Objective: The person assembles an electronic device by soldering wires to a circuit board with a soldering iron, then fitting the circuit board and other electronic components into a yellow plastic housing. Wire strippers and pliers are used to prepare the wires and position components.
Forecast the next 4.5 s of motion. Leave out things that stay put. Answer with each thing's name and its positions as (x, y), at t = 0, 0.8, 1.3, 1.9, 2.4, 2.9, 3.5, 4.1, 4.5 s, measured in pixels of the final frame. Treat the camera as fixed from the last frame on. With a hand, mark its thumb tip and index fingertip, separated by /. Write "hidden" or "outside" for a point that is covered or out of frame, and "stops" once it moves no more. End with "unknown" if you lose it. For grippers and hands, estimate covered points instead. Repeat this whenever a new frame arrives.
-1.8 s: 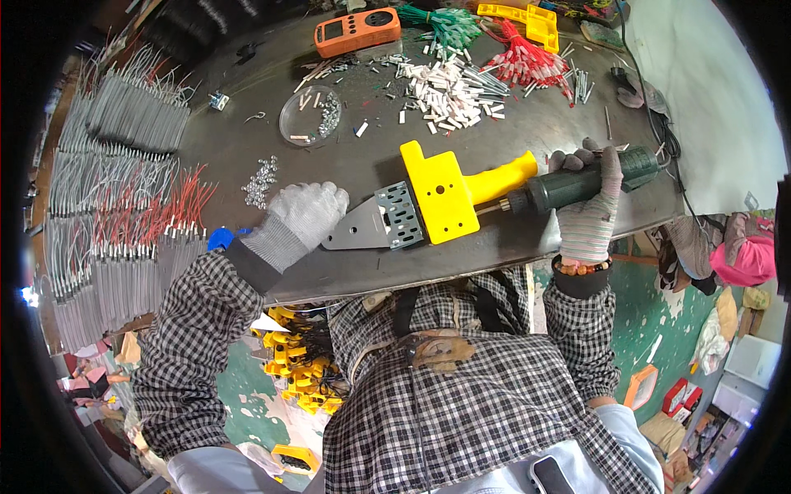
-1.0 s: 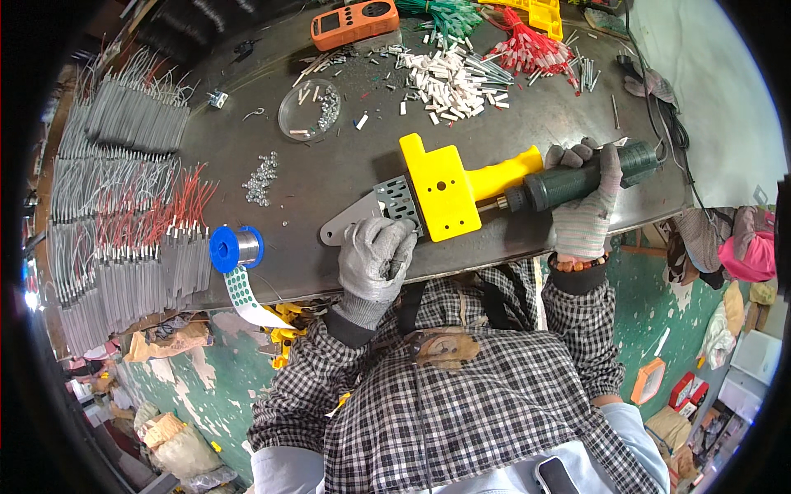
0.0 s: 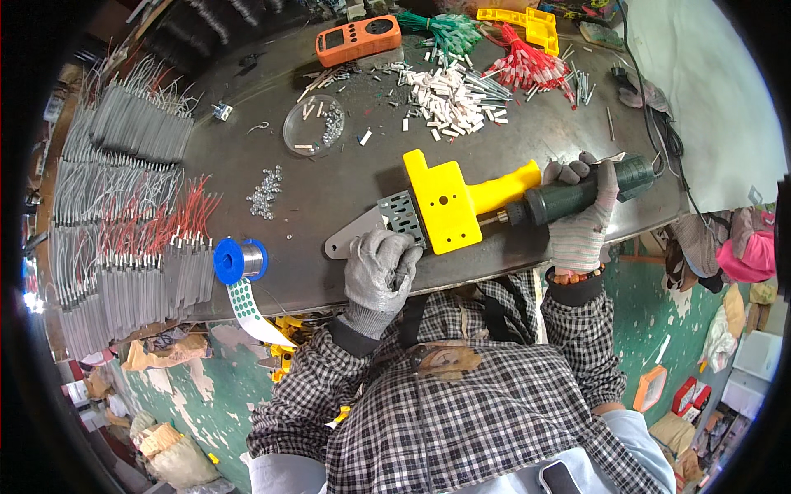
yellow plastic housing with metal heating plate: (438, 211) (438, 211) (439, 211) (433, 212) (426, 205) (423, 205) (422, 204) (430, 215) (430, 215)
dark green electric screwdriver: (576, 196) (576, 194) (577, 195) (601, 182) (616, 110) (622, 122) stops
left hand: (408, 251)/(407, 244) (412, 247)/(408, 241) (446, 257)/(419, 237) (413, 254)/(402, 228) (369, 245)/(385, 218) (427, 242)/(425, 233) (425, 298)/(424, 275) (438, 81)/(424, 81) (443, 63)/(430, 64)
right hand: (612, 168)/(589, 159) (611, 166)/(590, 162) (608, 164)/(591, 164) (632, 153)/(605, 139) (615, 131)/(629, 114) (444, 221)/(441, 208) (439, 236)/(437, 218) (498, 66)/(492, 58) (533, 20)/(528, 20)

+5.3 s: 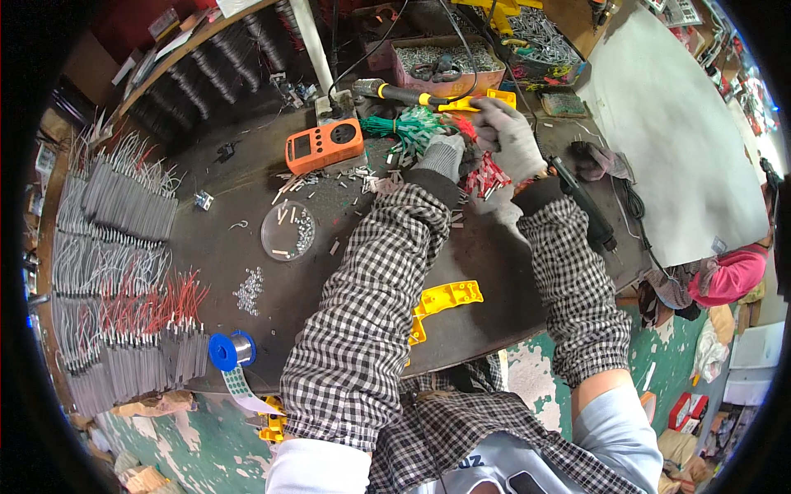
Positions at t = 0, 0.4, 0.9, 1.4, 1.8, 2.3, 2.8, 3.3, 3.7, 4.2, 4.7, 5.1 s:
yellow plastic housing with metal heating plate: (418, 321) (418, 321) (418, 321) (411, 310) (391, 315) (380, 316) (395, 315) (396, 318) (395, 318) (389, 334) stops
green indicator light wire: hidden (326, 200) (352, 240) (357, 241) (364, 239) hidden hidden hidden hidden (410, 277) (400, 288) (401, 283)
red indicator light wire: hidden hidden hidden hidden hidden hidden hidden hidden hidden (416, 304) (419, 288) (422, 286)
left hand: (464, 162)/(461, 143) (340, 238)/(344, 235) (360, 279)/(361, 269) (366, 279)/(364, 271) (366, 272)/(354, 244) (389, 323)/(348, 264) (400, 336)/(369, 269) (399, 342)/(370, 270) (399, 337)/(365, 271) (389, 297)/(388, 282) (387, 300)/(389, 284) (388, 295)/(393, 288)
right hand: (482, 105)/(474, 102) (425, 189)/(419, 180) (415, 279)/(411, 275) (429, 280)/(425, 271) (425, 280)/(412, 261) (407, 278)/(401, 265) (417, 283)/(409, 272) (424, 281)/(413, 273) (412, 278)/(408, 269) (432, 303)/(428, 289) (434, 284)/(434, 274) (444, 283)/(443, 274)

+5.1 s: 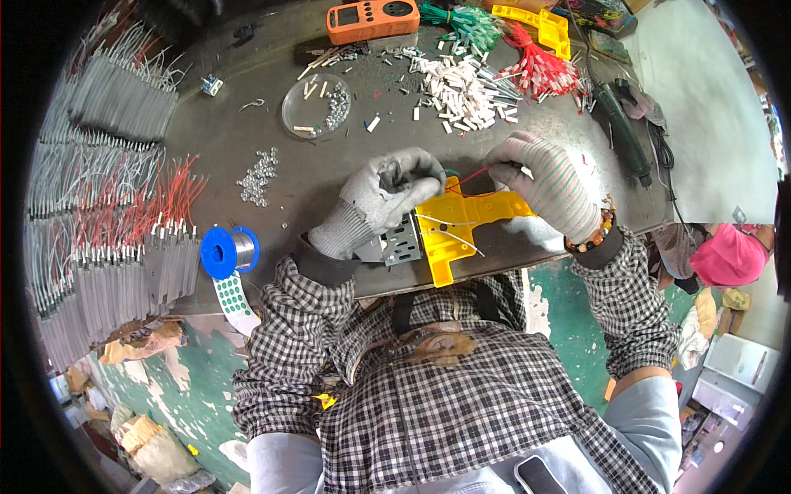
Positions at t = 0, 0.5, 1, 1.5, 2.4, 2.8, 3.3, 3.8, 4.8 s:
yellow plastic housing with metal heating plate: (438, 226) (439, 235) (438, 238) stops
green indicator light wire: (447, 172) (447, 170) (451, 170) (442, 178) (448, 233) (444, 230) (434, 237) (417, 245) hidden
red indicator light wire: (471, 177) (471, 213) (483, 205) (454, 166) (466, 199) (472, 217) (486, 209) (486, 205) (473, 209)
left hand: (431, 184)/(435, 177) (458, 179)/(462, 180) (466, 177)/(469, 178) (441, 232)/(442, 226) (454, 195)/(463, 193) (444, 191)/(456, 185) (448, 212)/(458, 200) (455, 202)/(457, 199) (444, 189)/(454, 185)
right hand: (497, 175)/(496, 165) (482, 196)/(476, 173) (486, 193)/(485, 165) (471, 151)/(472, 145) (477, 199)/(476, 181) (484, 200)/(472, 180) (480, 205)/(476, 188) (519, 207)/(515, 189) (477, 195)/(473, 179)

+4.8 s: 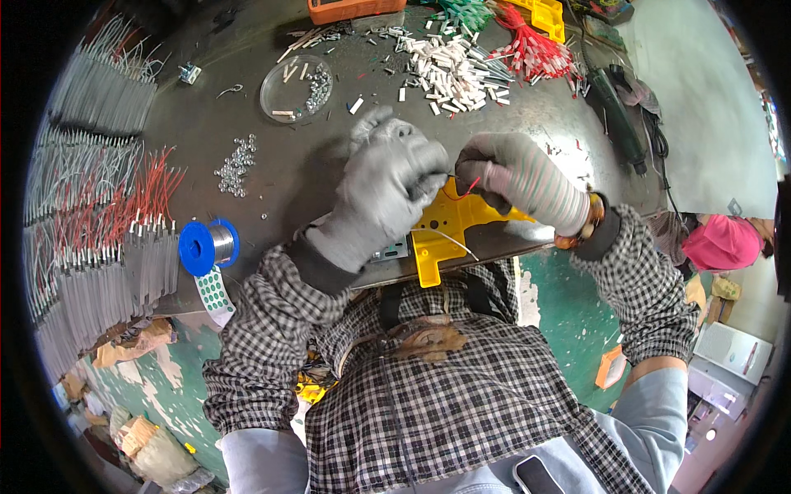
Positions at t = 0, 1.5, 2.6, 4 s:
green indicator light wire: hidden (409, 207) (406, 220) (377, 198)
red indicator light wire: (463, 194) (454, 191) (451, 192) (412, 156)
black power cord: (658, 140) (658, 140) (658, 140) (591, 116)
left hand: (432, 173)/(443, 168) (416, 169)/(412, 165) (425, 191)/(427, 169) (487, 261)/(491, 268)
right hand: (468, 180)/(463, 162) (452, 149)/(443, 133) (458, 171)/(454, 157) (591, 95)/(581, 90)

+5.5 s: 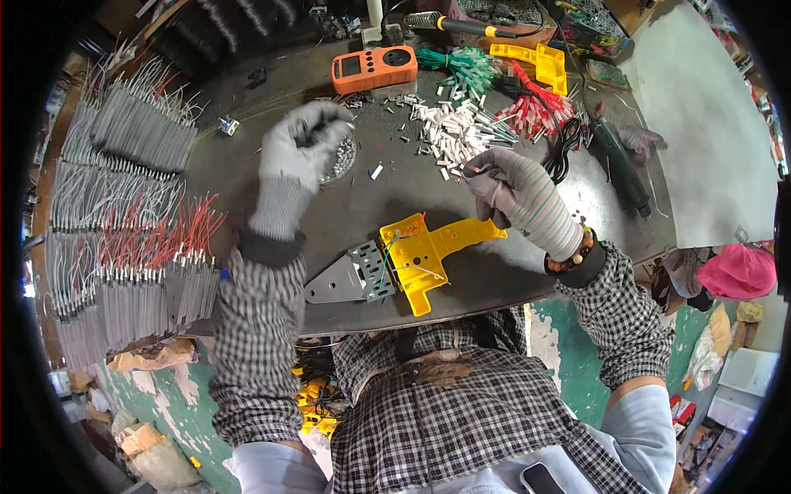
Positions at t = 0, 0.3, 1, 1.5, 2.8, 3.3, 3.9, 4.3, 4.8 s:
black power cord: (560, 154) (553, 168) (555, 174) (554, 184) (543, 189) (540, 194) (547, 200) (552, 209) (541, 209)
small white insulating sleeve: hidden (410, 209) (442, 232) (449, 257) hidden hidden hidden hidden hidden
left hand: (341, 129)/(344, 121) (401, 211)/(403, 201) (430, 239)/(427, 226) (434, 262)/(434, 250) (467, 290)/(465, 279) (451, 298)/(458, 286) (471, 300)/(474, 285) (482, 312)/(480, 301) (463, 323)/(471, 312)
right hand: (476, 186)/(472, 185) (466, 226)/(464, 219) (460, 246)/(471, 238) (468, 263)/(471, 247) (486, 288)/(475, 227) (483, 301)/(475, 281) (490, 299)/(487, 284) (494, 308)/(495, 296) (482, 322)/(475, 307)

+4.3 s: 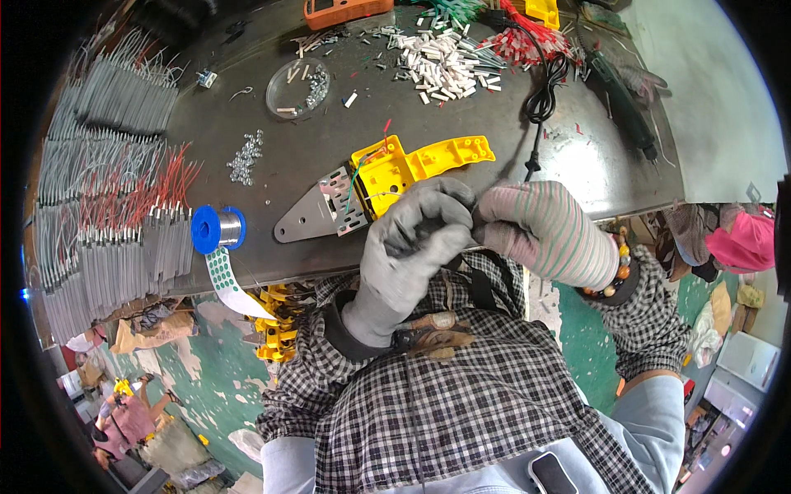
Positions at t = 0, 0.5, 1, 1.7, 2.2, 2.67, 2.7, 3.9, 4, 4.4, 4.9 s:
black power cord: (541, 103) (532, 107) (525, 97) (511, 91) (506, 91) stops
left hand: (467, 237)/(464, 224) (448, 258)/(457, 243) (340, 198)/(348, 182) (399, 175)/(402, 166) (407, 186)/(407, 171) (409, 187)/(408, 173) (407, 187)/(409, 173) (395, 186)/(395, 171) (392, 185)/(394, 174) (390, 186)/(394, 173) (384, 184)/(388, 175)
right hand: (483, 235)/(484, 221) (470, 253)/(461, 237) (433, 207)/(436, 190) (454, 225)/(442, 209) (439, 202)/(434, 179) (437, 197)/(433, 175) (437, 198)/(434, 175) (414, 179)/(409, 158) (412, 185)/(405, 159) (407, 190)/(401, 170) (414, 176)/(417, 185)

